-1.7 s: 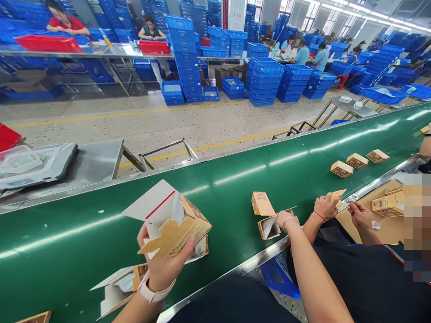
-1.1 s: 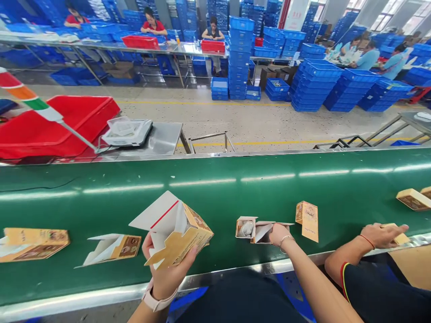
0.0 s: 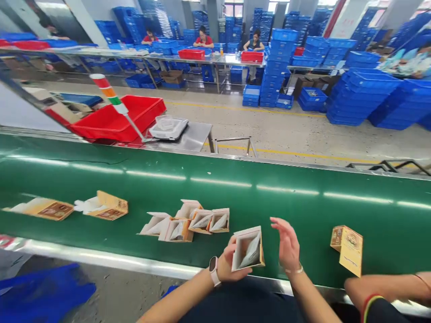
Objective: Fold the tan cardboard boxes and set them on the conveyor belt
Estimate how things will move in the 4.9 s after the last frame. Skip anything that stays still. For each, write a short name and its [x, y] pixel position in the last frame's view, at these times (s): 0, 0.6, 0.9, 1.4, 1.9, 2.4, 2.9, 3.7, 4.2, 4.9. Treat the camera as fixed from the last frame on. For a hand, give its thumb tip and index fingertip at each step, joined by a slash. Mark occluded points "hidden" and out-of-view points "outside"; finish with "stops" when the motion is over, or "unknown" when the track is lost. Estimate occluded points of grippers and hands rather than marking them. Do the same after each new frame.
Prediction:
tan cardboard box: [248, 249] [270, 229] [275, 229] [281, 228] [291, 234] [295, 236] [306, 238] [357, 247] stops
tan cardboard box: [220, 221] [220, 221] [220, 221] [220, 221] [220, 221] [220, 221] [220, 221] [277, 234] [293, 241] [308, 268]
left hand: [247, 274]/[237, 244] [255, 240]/[260, 230] [262, 240]/[270, 231] [269, 226]/[265, 220] [285, 231]/[281, 225] [293, 228]/[287, 226] [297, 234]/[291, 227] [271, 264]/[267, 249] [271, 273]/[271, 258] [300, 265]/[297, 251]
right hand: [269, 234]/[262, 222] [268, 253]/[270, 233] [267, 244]/[266, 231] [275, 227]/[279, 232] [286, 228]/[285, 228] [284, 224]/[287, 229] [338, 248]/[331, 243] [273, 247]/[283, 228] [288, 250]/[293, 237] [310, 267]/[316, 262]

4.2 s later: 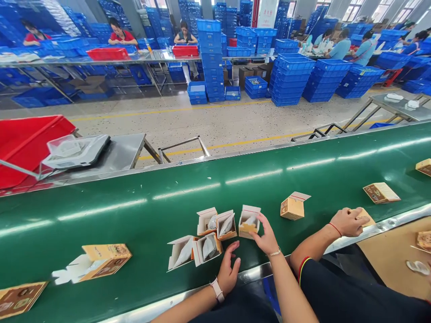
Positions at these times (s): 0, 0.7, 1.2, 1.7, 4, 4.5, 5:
tan cardboard box: [250, 222] [268, 240] [277, 233] [305, 226] hidden hidden hidden
tan cardboard box: [226, 225] [226, 225] [226, 225] [264, 215] [301, 210] [296, 207] [288, 203]
tan cardboard box: [207, 249] [207, 249] [207, 249] [249, 233] [284, 215] [281, 214] [274, 211]
tan cardboard box: [207, 222] [207, 222] [207, 222] [244, 211] hidden hidden hidden
tan cardboard box: [182, 253] [182, 253] [182, 253] [223, 236] [269, 209] [265, 209] [258, 206]
tan cardboard box: [98, 263] [98, 263] [98, 263] [98, 263] [253, 209] [245, 215] [237, 211]
tan cardboard box: [20, 299] [20, 299] [20, 299] [20, 299] [20, 299] [20, 299] [200, 213]
left hand: [237, 259]/[237, 245] [262, 239]/[258, 229] [258, 284]/[256, 279] [227, 250]/[222, 227] unknown
right hand: [250, 231]/[252, 217] [269, 237]/[274, 230] [282, 212]/[289, 200] [261, 226]/[269, 208] [393, 225]/[391, 225] [313, 205]/[302, 205] [303, 202]/[294, 203]

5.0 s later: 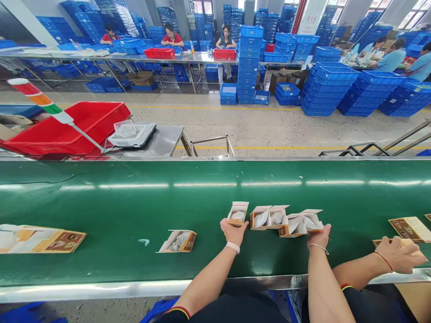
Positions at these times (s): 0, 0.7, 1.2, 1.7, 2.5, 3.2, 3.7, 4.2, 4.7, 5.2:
tan cardboard box: [312, 222] [308, 214] [272, 211] [217, 212] [234, 228] [247, 251] [248, 218] [269, 209] [287, 215] [287, 215]
tan cardboard box: [294, 226] [292, 219] [256, 218] [197, 218] [191, 230] [191, 230] [191, 230] [191, 230] [222, 227] [246, 247]
tan cardboard box: hidden [275, 211] [239, 212] [181, 210] [207, 225] stops
tan cardboard box: [277, 217] [260, 212] [225, 216] [166, 213] [153, 226] stops
tan cardboard box: [260, 218] [242, 212] [204, 218] [146, 215] [133, 228] stops
tan cardboard box: [238, 214] [200, 233] [183, 221] [119, 219] [150, 232] stops
left hand: [244, 221]/[228, 216] [203, 240]/[200, 221] [196, 230]/[188, 217] [130, 228]/[124, 222] [218, 255]/[217, 235] [244, 246]/[240, 234] [213, 265]/[209, 266] [200, 261]/[198, 254] [222, 251]/[216, 233] [233, 252]/[239, 244]
right hand: [328, 224]/[317, 222] [322, 213]/[312, 214] [284, 213]/[280, 210] unknown

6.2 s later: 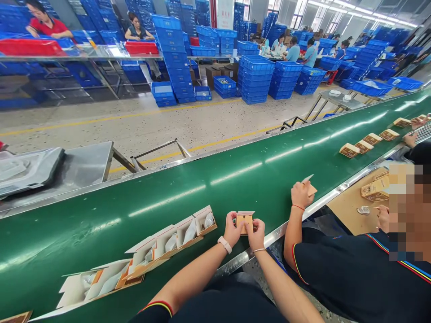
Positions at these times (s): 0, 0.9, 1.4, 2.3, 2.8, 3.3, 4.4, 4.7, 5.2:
tan cardboard box: [244, 223] [277, 194] [277, 194] [277, 194] hidden hidden hidden hidden hidden
tan cardboard box: [205, 221] [226, 208] [246, 222] [261, 210] [267, 194] [267, 194] hidden hidden hidden
tan cardboard box: [188, 232] [188, 232] [188, 232] [188, 232] [230, 204] [227, 212] [101, 266] [107, 281] [168, 245]
tan cardboard box: [168, 242] [168, 242] [168, 242] [168, 242] [223, 209] [223, 214] [166, 235] stops
tan cardboard box: [145, 257] [145, 257] [145, 257] [145, 257] [199, 218] [201, 225] [140, 246] stops
tan cardboard box: hidden [153, 254] [153, 254] [153, 254] [197, 230] [190, 236] [108, 259] stops
tan cardboard box: hidden [123, 263] [123, 263] [123, 263] [176, 232] [168, 245] [84, 260] stops
left hand: [244, 223]/[237, 216] [224, 247]/[222, 245] [245, 240]/[248, 229] [233, 255]/[231, 260] [189, 238]/[174, 223] [192, 271]/[166, 262] [167, 270]/[161, 278] [167, 268]/[166, 262] [189, 237]/[191, 237]
right hand: [254, 212]/[255, 209] [235, 213]/[235, 204] [249, 234]/[249, 221] [253, 215]/[261, 209] [247, 195]/[242, 199] [245, 204]/[243, 205] [174, 249]/[184, 215] [187, 272]/[178, 234] [215, 257]/[203, 218]

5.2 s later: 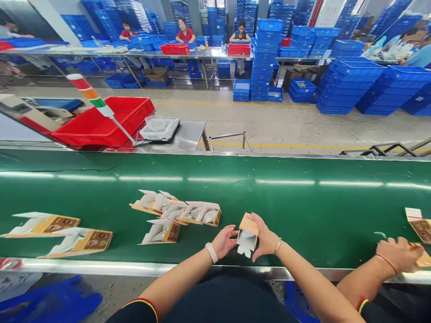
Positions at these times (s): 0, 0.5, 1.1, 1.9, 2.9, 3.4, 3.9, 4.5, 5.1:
tan cardboard box: [248, 235] [265, 227] [274, 230] [412, 229] stops
tan cardboard box: [211, 214] [211, 214] [211, 214] [211, 214] [272, 240] [313, 217] [340, 221] stops
tan cardboard box: [193, 214] [193, 214] [193, 214] [193, 214] [193, 214] [193, 214] [263, 221] [276, 239] [287, 239]
left hand: [234, 228]/[235, 228] [256, 238]/[260, 225] [269, 227]/[267, 220] [239, 240]/[234, 237] [272, 239]/[262, 229] [254, 238]/[248, 237] [261, 244]/[254, 228] [279, 254]/[281, 246] [286, 237]/[280, 232]
right hand: [250, 260]/[249, 217] [254, 239]/[256, 226] [272, 228]/[273, 224] [260, 229]/[269, 214] [272, 237]/[278, 232] [293, 219]/[304, 217] [268, 242]/[267, 228] [277, 254]/[276, 233] [294, 239]/[296, 235]

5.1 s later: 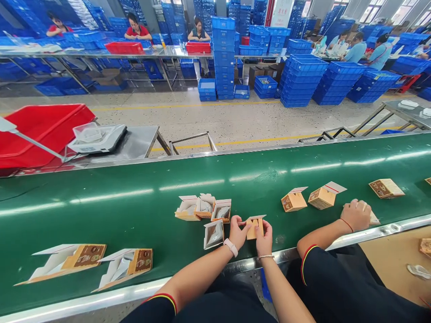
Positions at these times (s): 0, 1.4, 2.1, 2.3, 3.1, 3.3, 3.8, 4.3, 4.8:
tan cardboard box: [222, 211] [249, 219] [246, 237] [250, 237] [261, 241] [257, 233] [267, 231] [277, 230] [308, 204]
tan cardboard box: [214, 235] [198, 220] [218, 223] [256, 218] [256, 218] [256, 218] [256, 218] [256, 218] [280, 216]
left hand: [250, 225]/[244, 222] [201, 230]/[188, 219] [217, 247]/[217, 235] [231, 271]/[236, 264] [250, 254]/[256, 236] [253, 244]/[257, 240] [263, 232]/[259, 233] [273, 238]/[266, 239] [263, 230]/[264, 209]
right hand: [257, 225]/[261, 222] [249, 227]/[250, 218] [249, 247]/[251, 232] [255, 249]/[256, 233] [257, 248]/[261, 232] [252, 246]/[256, 225] [269, 234]/[267, 228] [271, 230]/[284, 229] [318, 192]/[325, 187]

